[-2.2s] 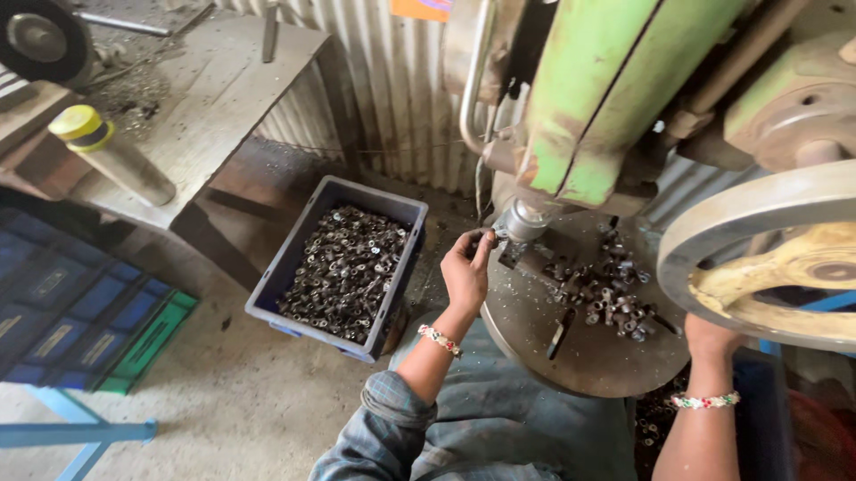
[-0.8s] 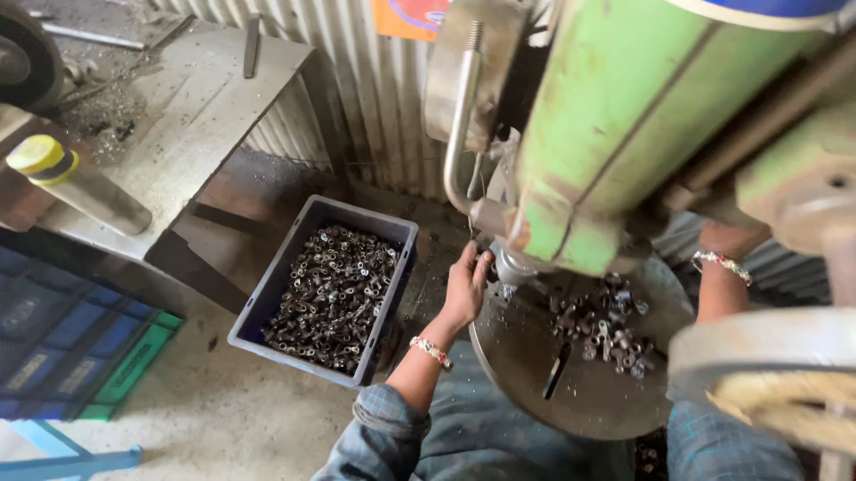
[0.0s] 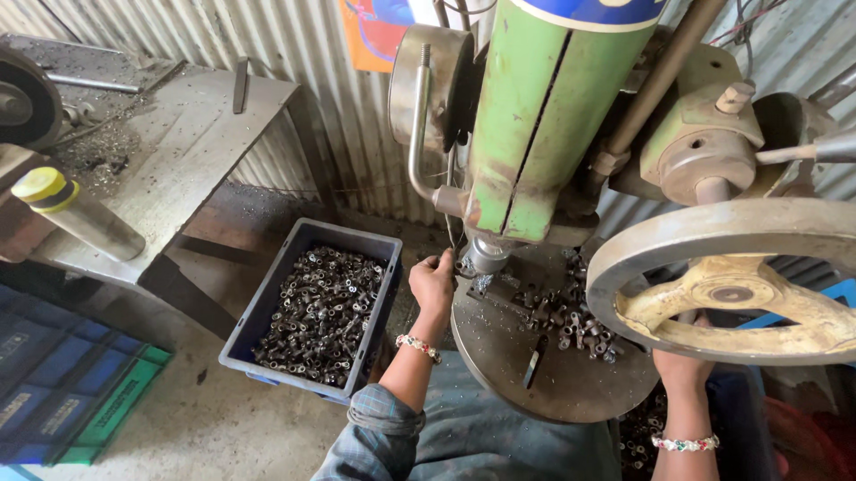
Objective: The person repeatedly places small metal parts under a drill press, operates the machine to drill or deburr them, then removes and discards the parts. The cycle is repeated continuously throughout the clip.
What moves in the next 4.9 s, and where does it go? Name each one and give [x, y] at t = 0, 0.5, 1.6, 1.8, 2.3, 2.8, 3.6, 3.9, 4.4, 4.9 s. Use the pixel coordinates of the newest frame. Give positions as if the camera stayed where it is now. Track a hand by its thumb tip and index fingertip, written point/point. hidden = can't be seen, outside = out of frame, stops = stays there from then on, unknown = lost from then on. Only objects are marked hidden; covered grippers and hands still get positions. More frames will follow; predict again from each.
drill press feed lever: [687, 317] [719, 251] hidden hidden [689, 294] [677, 315] hidden hidden [714, 243] [716, 236]
small metal eyelet part: [457, 267] [468, 277] [467, 282] [444, 286] hidden hidden hidden hidden hidden hidden
small metal eyelet part: hidden hidden hidden hidden hidden [544, 307] [451, 267] [470, 269] [469, 273] [459, 263]
left hand: [449, 247]/[450, 271] [465, 262]/[470, 276] [447, 270]/[456, 290] [415, 277]/[429, 289] [540, 339]/[523, 325] [544, 334]/[547, 311] [447, 268]/[447, 263] [467, 269]/[469, 263] [470, 272]/[474, 269] [451, 262]/[452, 258]
right hand: [649, 311]/[686, 296] [658, 283]/[678, 276] [658, 308]/[674, 292] [652, 293]/[688, 267] [648, 301]/[702, 279] [650, 301]/[681, 285] [656, 297]/[709, 277] [660, 299]/[711, 285] [667, 226]/[682, 234] [687, 235]/[711, 221]

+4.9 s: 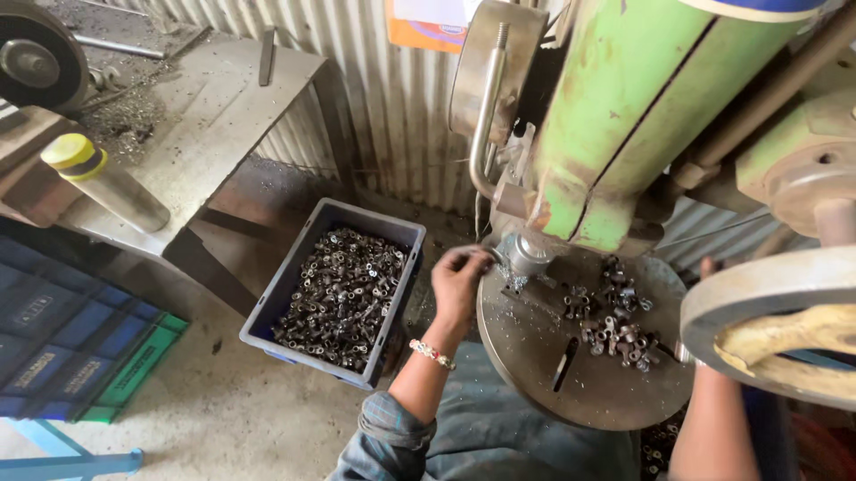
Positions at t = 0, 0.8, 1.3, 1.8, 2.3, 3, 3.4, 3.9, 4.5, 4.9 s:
drill press feed lever: [769, 246] [753, 249] [743, 251] hidden hidden hidden [733, 308] [733, 308] [747, 291] [757, 279]
small metal eyelet part: hidden hidden hidden hidden hidden hidden [562, 318] [477, 265] [502, 262] [505, 266]
left hand: [478, 253]/[480, 249] [489, 248]/[484, 261] [495, 257]/[494, 270] [470, 236]/[478, 247] [540, 313]/[540, 309] [572, 335]/[565, 327] [557, 354]/[552, 349] [486, 271]/[487, 262] [498, 262]/[503, 254] [501, 264]/[507, 260]
right hand: [738, 243]/[763, 229] [735, 308]/[721, 293] [710, 216]/[746, 219] [697, 268]/[726, 260] [689, 296]/[727, 283] [697, 298]/[721, 287] [706, 301]/[717, 311] [709, 297]/[727, 309] [705, 299]/[749, 297] [712, 253]/[729, 267]

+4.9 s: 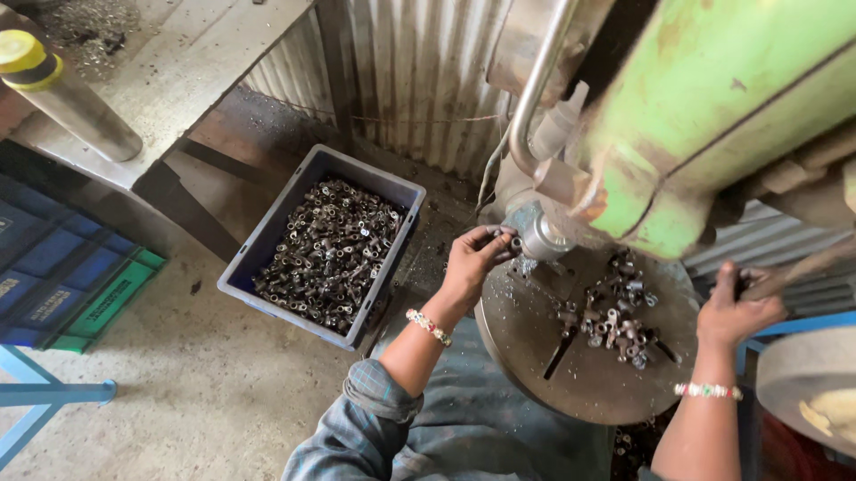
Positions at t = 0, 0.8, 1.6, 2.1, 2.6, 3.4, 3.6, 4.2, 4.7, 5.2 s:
drill press feed lever: [770, 285] hidden [766, 281] hidden hidden hidden hidden hidden [777, 258] [778, 262]
small metal eyelet part: [508, 240] [475, 224] [503, 241] [506, 231] hidden hidden hidden hidden hidden hidden
small metal eyelet part: hidden hidden hidden hidden hidden [546, 294] [486, 270] [507, 234] [506, 239] [494, 230]
left hand: [504, 238]/[511, 234] [477, 216]/[474, 224] [509, 231]/[501, 242] [517, 218]/[510, 228] [377, 207]/[405, 209] [546, 304]/[533, 289] [507, 265]/[497, 254] [504, 233]/[509, 226] [507, 235]/[509, 235] [491, 222]/[490, 223]
right hand: [729, 252]/[743, 269] [706, 293]/[743, 279] [724, 249]/[737, 268] [754, 177]/[777, 183] [701, 311]/[738, 300] [701, 301]/[750, 291] [701, 303]/[743, 293] [702, 296]/[758, 292] [743, 220]/[753, 234] [724, 254]/[739, 249]

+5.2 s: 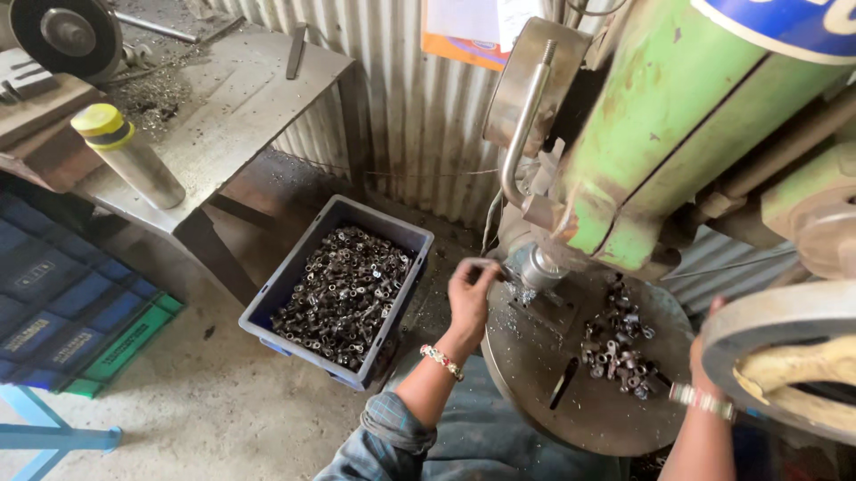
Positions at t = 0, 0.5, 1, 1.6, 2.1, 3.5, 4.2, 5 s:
drill press feed lever: [766, 299] [769, 303] [800, 292] [758, 358] [764, 354] [759, 375] [720, 311] [728, 320]
small metal eyelet part: [498, 271] [489, 269] [496, 270] [494, 284] [502, 281] [402, 235] hidden hidden
small heap of metal eyelet parts: [618, 345] [618, 345] [618, 345] [618, 345] [618, 345] [618, 345] [619, 361] [620, 376]
left hand: [495, 264]/[494, 265] [497, 255]/[490, 272] [501, 257]/[493, 275] [502, 269]/[496, 285] [510, 268]/[502, 280] [400, 239]/[414, 245] [649, 347]/[651, 329] [609, 345]/[608, 323]
right hand: [714, 291]/[728, 287] [698, 323]/[729, 308] [743, 346]/[735, 319] [711, 336]/[722, 350] [712, 333]/[726, 348] [713, 358]/[732, 365] [667, 337]/[691, 333] [683, 334]/[706, 322]

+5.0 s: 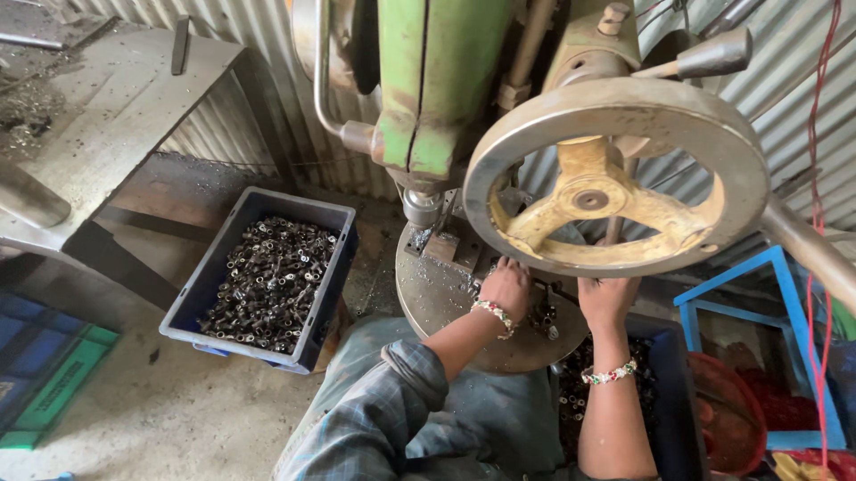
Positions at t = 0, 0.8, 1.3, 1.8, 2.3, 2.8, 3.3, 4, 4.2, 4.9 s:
drill press feed lever: [613, 234] hidden hidden [643, 255] [646, 263] [656, 262] [661, 260] [644, 253] [638, 251] hidden
small metal eyelet part: hidden hidden hidden hidden [407, 246] [421, 230] [433, 233] [429, 227] [394, 220] [422, 236]
small heap of metal eyelet parts: [532, 305] [537, 309] [514, 296] stops
left hand: [526, 282]/[523, 262] [527, 285]/[529, 271] [550, 363]/[560, 358] [566, 355]/[571, 335] [408, 248]/[408, 238] [423, 231]/[421, 221] [427, 233]/[432, 228] [427, 230]/[431, 223] [400, 218]/[403, 218] [426, 218]/[425, 230]
right hand: [579, 256]/[596, 240] [590, 255]/[614, 233] [595, 259]/[615, 239] [610, 253]/[626, 255] [613, 251]/[651, 240] [617, 256]/[640, 263] [623, 253]/[640, 260] [612, 148]/[622, 167] [607, 227]/[625, 231] [600, 233]/[636, 223]

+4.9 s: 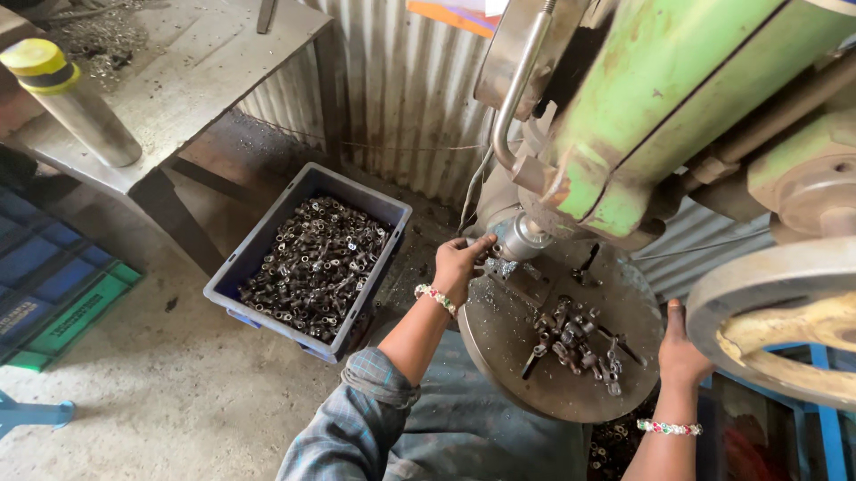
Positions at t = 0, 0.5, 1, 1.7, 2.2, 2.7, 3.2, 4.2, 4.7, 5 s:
drill press feed lever: hidden hidden [711, 329] hidden hidden [710, 325] [724, 320] hidden hidden [721, 299]
small metal eyelet part: [484, 254] [487, 255] [417, 210] hidden hidden hidden hidden hidden hidden hidden
small metal eyelet part: hidden hidden hidden hidden [556, 313] [481, 251] [496, 252] [472, 240] [481, 243] [486, 251]
left hand: [492, 237]/[487, 247] [500, 242]/[495, 251] [405, 210]/[411, 224] [602, 286]/[604, 276] [573, 325]/[552, 296] [483, 247]/[480, 241] [495, 248]/[501, 245] [472, 226]/[467, 242] [488, 229]/[481, 242] [495, 239]/[490, 251]
right hand: [672, 292]/[712, 290] [720, 194]/[731, 212] [674, 304]/[690, 311] [709, 299]/[694, 276] [662, 295]/[701, 287] [677, 295]/[695, 308] [684, 296]/[700, 309] [697, 290]/[692, 295] [690, 287]/[702, 285] [696, 276]/[693, 286]

